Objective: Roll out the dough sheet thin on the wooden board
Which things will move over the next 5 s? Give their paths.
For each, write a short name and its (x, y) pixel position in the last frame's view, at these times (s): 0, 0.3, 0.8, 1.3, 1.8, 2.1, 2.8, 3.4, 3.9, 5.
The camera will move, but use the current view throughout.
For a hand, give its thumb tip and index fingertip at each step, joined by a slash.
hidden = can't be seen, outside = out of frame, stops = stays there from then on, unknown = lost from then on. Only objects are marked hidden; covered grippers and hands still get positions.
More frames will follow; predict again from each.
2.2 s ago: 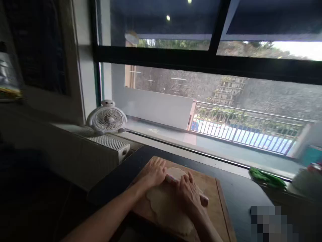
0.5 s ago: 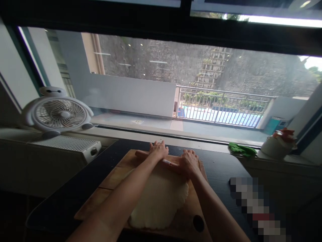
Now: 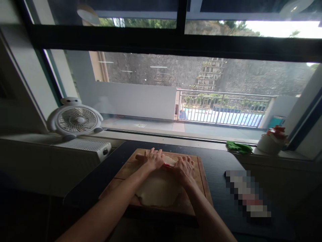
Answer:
wooden rolling pin: (166, 163) (165, 162) (168, 157) (164, 164) (167, 156) (165, 160) (158, 174) (151, 187) (157, 175) (149, 192)
left hand: (164, 155)/(162, 152) (165, 152)/(163, 149) (167, 144)/(166, 143) (164, 156)/(164, 154) (167, 143)/(165, 142) (164, 151)/(162, 151) (152, 153)/(151, 154) (141, 173)/(143, 170) (152, 159)/(151, 154) (136, 180)/(142, 174)
right hand: (179, 162)/(179, 161) (180, 158)/(179, 159) (184, 149)/(182, 148) (178, 158)/(178, 159) (180, 146)/(181, 145) (177, 153)/(179, 152) (171, 165)/(173, 162) (158, 194)/(165, 180) (163, 172)/(169, 170) (158, 207)/(162, 187)

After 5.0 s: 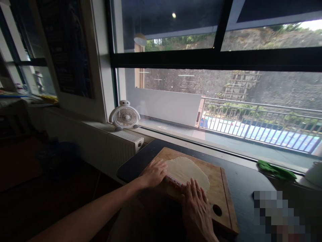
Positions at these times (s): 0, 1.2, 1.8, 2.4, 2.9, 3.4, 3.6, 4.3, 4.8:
wooden rolling pin: (175, 184) (178, 173) (178, 166) (177, 164) (178, 168) (177, 163) (177, 162) (177, 167) (178, 162)
left hand: (166, 171)/(169, 168) (172, 165)/(172, 159) (173, 153)/(171, 152) (174, 149)/(171, 148) (172, 158)/(171, 154) (173, 150)/(171, 149) (172, 149)/(170, 147) (172, 157)/(171, 156) (173, 150)/(171, 149)
right hand: (184, 197)/(187, 183) (187, 166)/(188, 163) (185, 157)/(186, 154) (184, 152)/(186, 151) (184, 161)/(185, 159) (184, 153)/(185, 154) (185, 150)/(186, 151) (185, 159)/(186, 160) (185, 151)/(187, 152)

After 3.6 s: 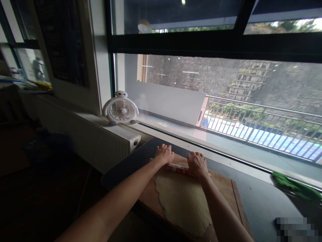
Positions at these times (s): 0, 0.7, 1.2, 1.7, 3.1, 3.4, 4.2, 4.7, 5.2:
wooden rolling pin: (179, 169) (179, 178) (180, 169) (179, 181) (190, 176) (194, 171) (192, 171) (191, 178) (189, 168)
left hand: (173, 152)/(171, 150) (173, 164)/(172, 161) (174, 153)/(172, 151) (171, 172)/(173, 164) (191, 164)/(189, 160) (196, 159)/(191, 157) (197, 158)/(192, 159) (190, 166)/(190, 162) (194, 157)/(191, 153)
right hand: (189, 154)/(190, 155) (189, 168)/(190, 169) (189, 157)/(191, 157) (189, 178)/(187, 180) (207, 179)/(205, 181) (213, 171)/(211, 173) (215, 177)/(214, 177) (214, 193)/(210, 181) (206, 162)/(205, 166)

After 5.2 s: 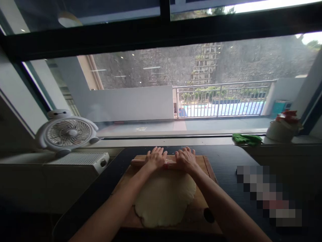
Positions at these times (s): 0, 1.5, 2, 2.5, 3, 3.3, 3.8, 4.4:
wooden rolling pin: (165, 164) (187, 156) (187, 155) (186, 156) (186, 157) (185, 157) (177, 166) (167, 171)
pale dough sheet: (164, 194) (163, 187) (166, 186) (156, 176) (151, 189) (151, 188) stops
left hand: (166, 152)/(164, 149) (160, 168)/(159, 168) (165, 156)/(167, 157) (140, 161)/(141, 163) (134, 180)/(137, 177) (142, 163)/(141, 166) (130, 168)/(130, 170) (158, 149)/(158, 148)
right hand: (177, 152)/(179, 155) (191, 160)/(193, 159) (191, 160)/(193, 161) (192, 161)/(192, 159) (191, 162)/(192, 158) (191, 162)/(191, 159) (190, 172)/(191, 173) (180, 179)/(179, 178)

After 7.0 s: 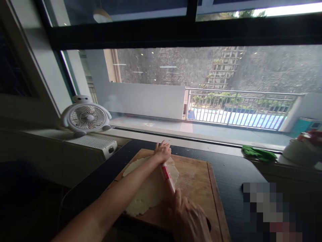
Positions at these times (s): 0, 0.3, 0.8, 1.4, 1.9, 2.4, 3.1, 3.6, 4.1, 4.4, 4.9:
wooden rolling pin: (168, 177) (163, 179) (176, 176) (179, 175) (162, 180) (153, 167) (151, 173) (152, 182) (161, 173) (149, 179) (158, 173)
left hand: (170, 148)/(172, 146) (163, 154)/(164, 150) (184, 148)/(184, 147) (189, 146)/(187, 144) (154, 157)/(157, 151) (147, 153)/(149, 149) (150, 164)/(152, 163) (150, 173)/(152, 165) (162, 160)/(163, 156) (147, 169)/(153, 162) (158, 158)/(160, 157)
right hand: (179, 208)/(176, 195) (172, 209)/(170, 197) (188, 211)/(185, 199) (192, 207)/(191, 197) (180, 210)/(175, 200) (167, 150)/(167, 153) (170, 168)/(172, 164) (168, 199)/(170, 182) (169, 172)/(171, 166) (151, 193)/(154, 178) (165, 178)/(168, 173)

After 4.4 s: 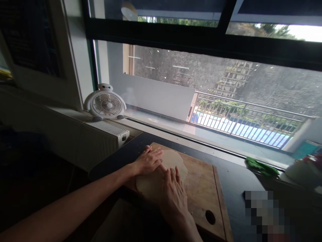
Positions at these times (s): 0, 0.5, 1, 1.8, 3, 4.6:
wooden rolling pin: (164, 169) (169, 166) (161, 171) (159, 165) (154, 156) (171, 168)
pale dough sheet: (161, 175) (161, 175) (160, 175) (160, 175) (170, 173) (170, 173)
left hand: (161, 160)/(166, 155) (171, 153)/(171, 153) (156, 170)/(161, 161) (148, 166)/(154, 163) (154, 163)/(153, 160) (172, 162)/(173, 162)
right hand: (167, 181)/(168, 169) (177, 171)/(178, 168) (187, 163)/(187, 167) (181, 163)/(182, 165) unknown

